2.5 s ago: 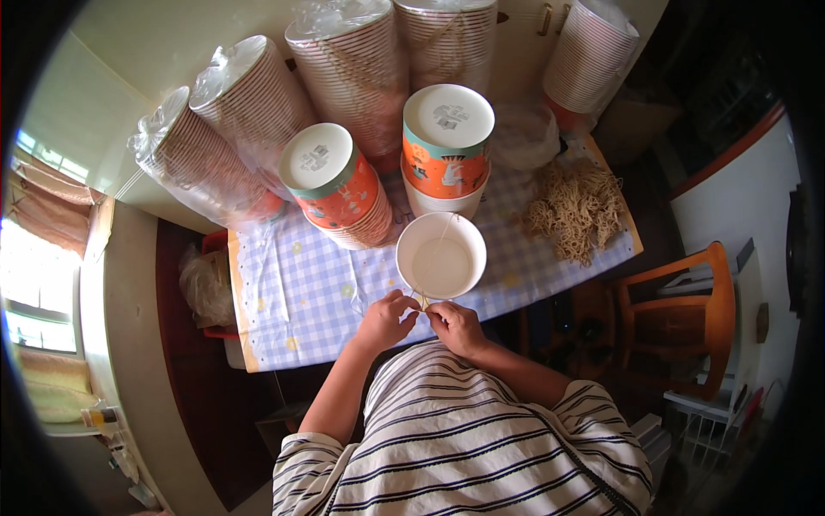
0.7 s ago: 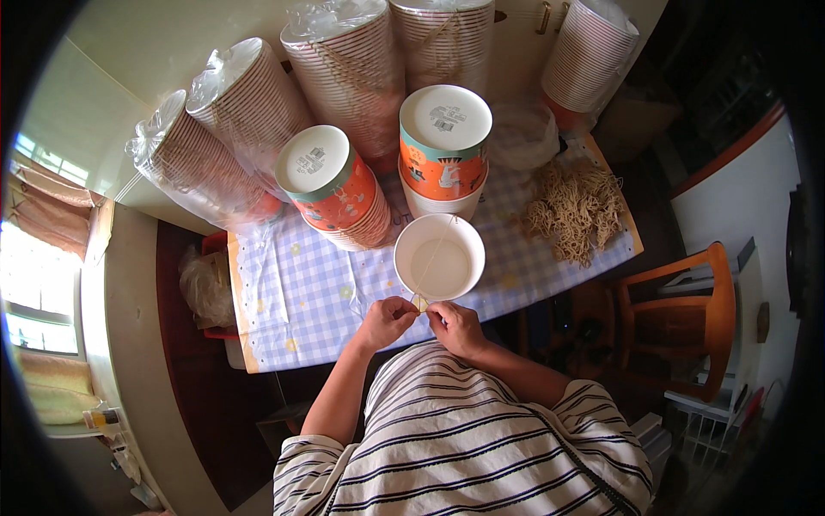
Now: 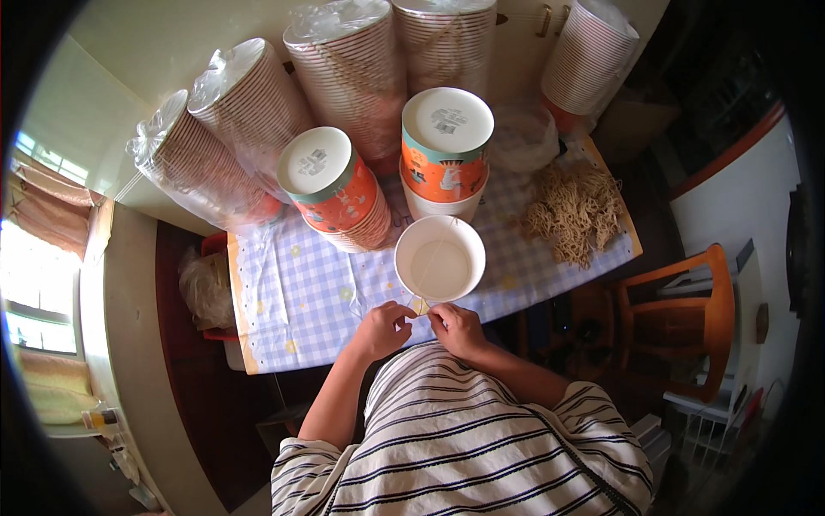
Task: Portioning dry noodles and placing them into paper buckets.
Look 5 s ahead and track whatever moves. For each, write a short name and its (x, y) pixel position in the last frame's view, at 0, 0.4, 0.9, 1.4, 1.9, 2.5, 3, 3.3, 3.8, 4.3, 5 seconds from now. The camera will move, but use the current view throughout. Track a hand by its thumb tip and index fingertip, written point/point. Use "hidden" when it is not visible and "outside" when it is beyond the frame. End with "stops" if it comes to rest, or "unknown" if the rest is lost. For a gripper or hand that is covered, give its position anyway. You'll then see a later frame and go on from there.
orange paper bucket: (440, 258) (440, 258) (440, 258) (440, 258) (408, 256) (411, 255) (398, 274) (402, 277) (406, 286) (405, 290) (402, 298)
thin tan string: (424, 276) (422, 275) (417, 276) (416, 279) (399, 269) (419, 247) (447, 292) (450, 278) (428, 299) (417, 311) (410, 316)
left hand: (409, 322)/(411, 318) (406, 324)/(409, 318) (404, 325)/(406, 322) (408, 331)/(408, 327) (416, 324)/(421, 318) (422, 309)/(426, 296) (405, 325)/(414, 316) (405, 322)/(412, 312) (411, 321)/(415, 311) (406, 320)/(409, 306) (404, 324)/(407, 313)
right hand: (432, 318)/(432, 312) (420, 325)/(420, 314) (417, 324)/(418, 317) (428, 324)/(428, 319) (432, 317)/(420, 298) (440, 266)/(434, 276) (455, 282)/(452, 284) (453, 281)/(456, 274) (436, 304)/(439, 293) (434, 320)/(437, 317) (419, 320)/(419, 313)

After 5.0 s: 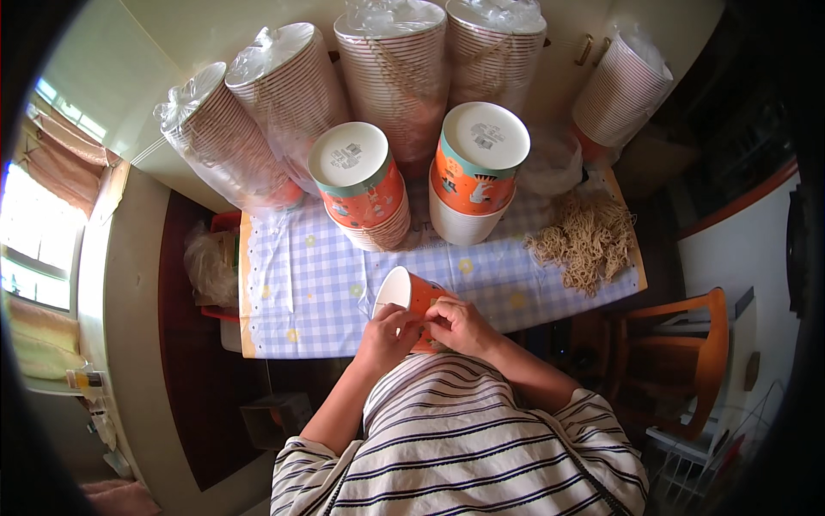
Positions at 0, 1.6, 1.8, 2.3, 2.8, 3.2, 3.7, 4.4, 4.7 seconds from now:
left hand: (413, 327)/(418, 318) (400, 326)/(392, 310) (398, 329)/(393, 312) (398, 323)/(395, 306) (396, 322)/(391, 306) (400, 325)/(393, 302) (406, 331)/(397, 302) (401, 328)/(395, 300) (400, 325)/(394, 299)

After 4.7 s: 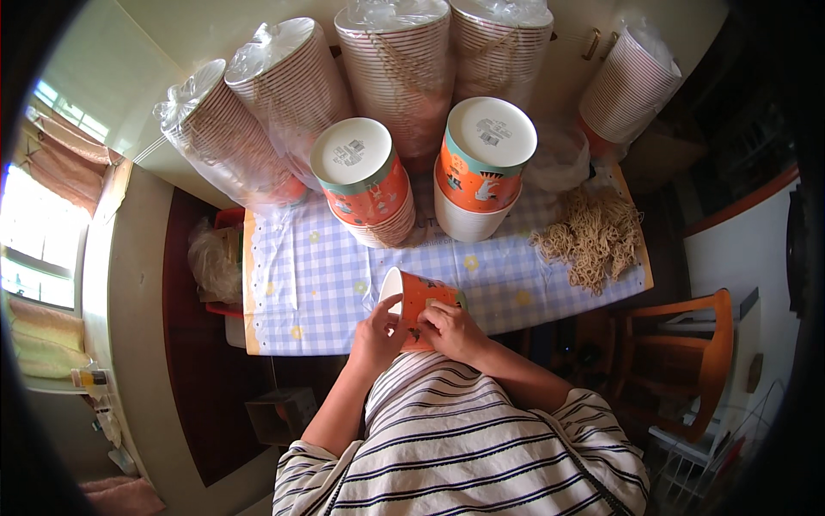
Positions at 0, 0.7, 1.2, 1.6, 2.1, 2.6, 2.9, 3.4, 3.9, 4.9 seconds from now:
orange paper bucket: (418, 302) (418, 301) (421, 299) (421, 296) (399, 305) (407, 309) (416, 310) (418, 308) stops
thin tan string: (414, 326) (416, 325) (424, 319) (431, 315) (438, 310) (425, 326) (430, 323) (434, 323) stops
left hand: (404, 324)/(398, 297) (407, 323)/(399, 295) (410, 294)/(404, 283) (392, 335)/(400, 331) (408, 351)/(410, 318) (428, 335)/(431, 320) (429, 338)/(432, 322) (430, 325)/(426, 323) (433, 325)/(425, 318) (430, 333)/(423, 318)
right hand: (423, 328)/(424, 322) (423, 327)/(427, 322) (426, 341)/(427, 336) (462, 281)/(465, 274) (442, 311)/(441, 307) (434, 332)/(436, 320) (438, 326)/(442, 318) (441, 327)/(445, 321) (447, 329)/(451, 322) (443, 325)/(442, 329)

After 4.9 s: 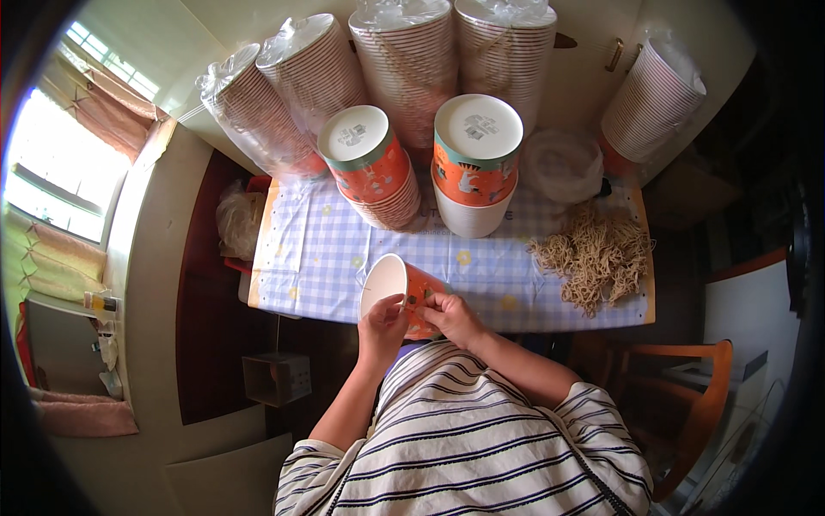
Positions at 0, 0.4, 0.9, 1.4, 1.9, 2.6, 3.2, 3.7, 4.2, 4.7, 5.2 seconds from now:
orange paper bucket: (402, 292) (402, 292) (403, 291) (404, 290) (404, 289) (406, 294) (394, 281) (359, 241) (304, 100) (324, 108) (346, 139)
thin tan string: (412, 307) (411, 308) (415, 307) (415, 308) (415, 307) (415, 311) (393, 267) (358, 256) hidden hidden hidden
left hand: (404, 313)/(401, 298) (409, 311)/(402, 293) (413, 311)/(406, 293) (412, 313)/(404, 292) (415, 312)/(403, 291) (408, 329)/(404, 307) (374, 291)/(377, 288) (360, 297)/(363, 286) (360, 282)/(361, 274) (367, 290)/(370, 285) (372, 291)/(376, 286)
right hand: (417, 309)/(417, 312) (417, 311)/(421, 311) (421, 313)/(423, 311) (421, 312)/(425, 310) (421, 312)/(426, 310) (430, 297)/(428, 291) (418, 313)/(440, 283) (421, 261)/(429, 245) (384, 79)/(380, 79) (381, 87)/(382, 88) (378, 126)/(385, 126)

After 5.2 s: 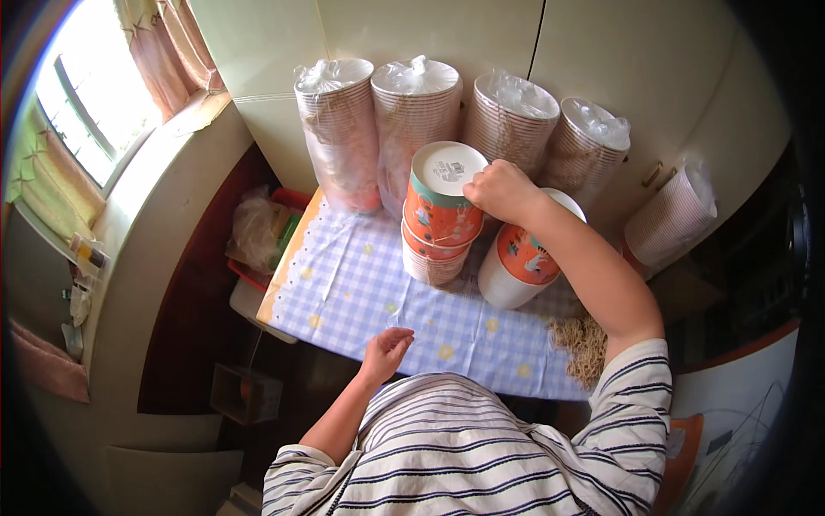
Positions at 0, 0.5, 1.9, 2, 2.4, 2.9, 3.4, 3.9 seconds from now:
orange paper bucket: (534, 248) (534, 248) (534, 248) (534, 248) (546, 236) (550, 228) (618, 271) (474, 347)
left hand: (409, 338)/(412, 334) (407, 343)/(410, 339) (427, 370)/(429, 366) (430, 373)/(431, 367) (439, 374)/(441, 367) (455, 354)/(457, 351) (454, 328)/(461, 327) (441, 333)/(439, 322)
right hand: (477, 192)/(481, 194) (467, 209)/(471, 209) (543, 267)/(555, 252) (553, 269)/(569, 250) (552, 257)/(559, 245) (567, 242)/(575, 235) (688, 264)/(673, 248) (510, 352)/(501, 349)

